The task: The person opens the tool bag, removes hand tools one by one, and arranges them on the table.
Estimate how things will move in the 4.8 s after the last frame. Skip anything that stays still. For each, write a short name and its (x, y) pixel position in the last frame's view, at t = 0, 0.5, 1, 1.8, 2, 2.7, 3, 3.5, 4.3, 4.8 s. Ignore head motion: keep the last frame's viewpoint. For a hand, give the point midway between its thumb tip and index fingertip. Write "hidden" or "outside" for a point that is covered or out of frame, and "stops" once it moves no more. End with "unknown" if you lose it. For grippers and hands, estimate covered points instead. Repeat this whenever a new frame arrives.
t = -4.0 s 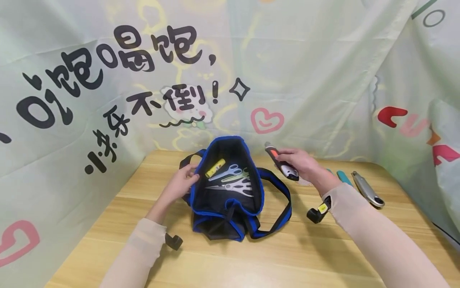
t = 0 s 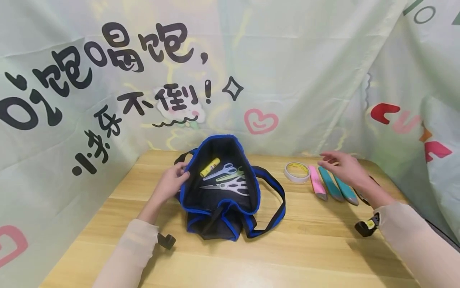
large white scissors: (229, 186) (229, 186) (229, 186) (229, 186) (229, 186) (225, 187) (224, 184) (228, 185) (244, 167) (270, 169)
right hand: (324, 159) (283, 162) (246, 168) (222, 182) (226, 184) (230, 189) (229, 187) (228, 187) (243, 160) (269, 160)

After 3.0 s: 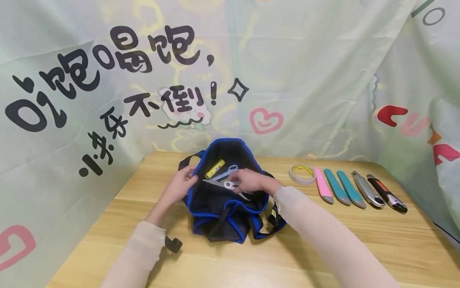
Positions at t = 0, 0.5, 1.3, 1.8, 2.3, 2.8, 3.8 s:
large white scissors: (230, 186) (234, 187) (252, 168) (278, 170) (305, 184) (324, 210) (325, 236)
right hand: (235, 188) (235, 188) (250, 161) (276, 160) (304, 173) (321, 198) (320, 223)

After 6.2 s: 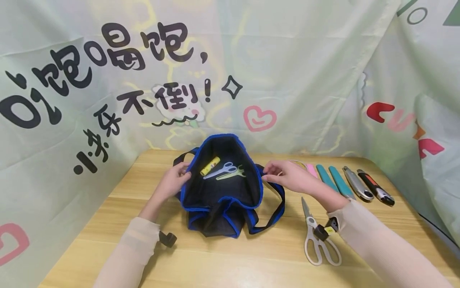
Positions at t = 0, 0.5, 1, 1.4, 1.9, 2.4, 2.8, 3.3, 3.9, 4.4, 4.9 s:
small blue scissors: (222, 170) (222, 170) (222, 170) (222, 170) (222, 170) (212, 172) (213, 171) (216, 169) (223, 163) (228, 160) (255, 155)
right hand: (268, 177) (238, 162) (220, 156) (218, 162) (220, 169) (221, 173) (221, 173) (223, 172) (226, 164) (232, 157) (259, 153)

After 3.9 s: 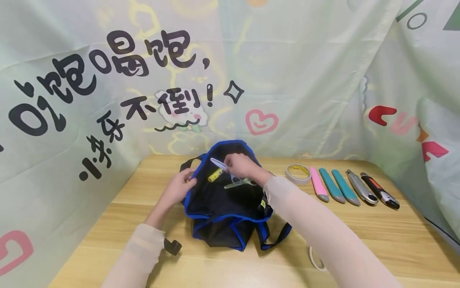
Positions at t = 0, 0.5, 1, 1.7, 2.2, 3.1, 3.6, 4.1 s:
small blue scissors: (228, 169) (233, 165) (260, 161) (303, 173) (328, 191) (353, 232) (354, 236) (353, 236)
right hand: (228, 169) (235, 162) (262, 157) (303, 166) (328, 183) (351, 222) (353, 228) (353, 229)

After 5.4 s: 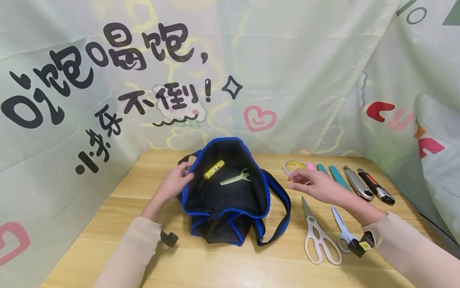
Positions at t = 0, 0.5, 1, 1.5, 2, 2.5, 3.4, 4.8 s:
small light green scissors: (238, 178) (238, 178) (238, 178) (238, 178) (238, 178) (229, 182) (228, 180) (256, 168)
right hand: (294, 184) (265, 174) (238, 166) (227, 163) (230, 177) (236, 181) (228, 180) (255, 159)

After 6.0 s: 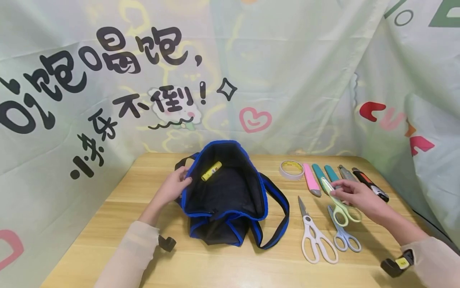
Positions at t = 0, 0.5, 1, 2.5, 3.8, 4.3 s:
small light green scissors: (337, 202) (363, 223) (368, 232) stops
right hand: (335, 189) (360, 209) (365, 218) (315, 187) (222, 160) (212, 166)

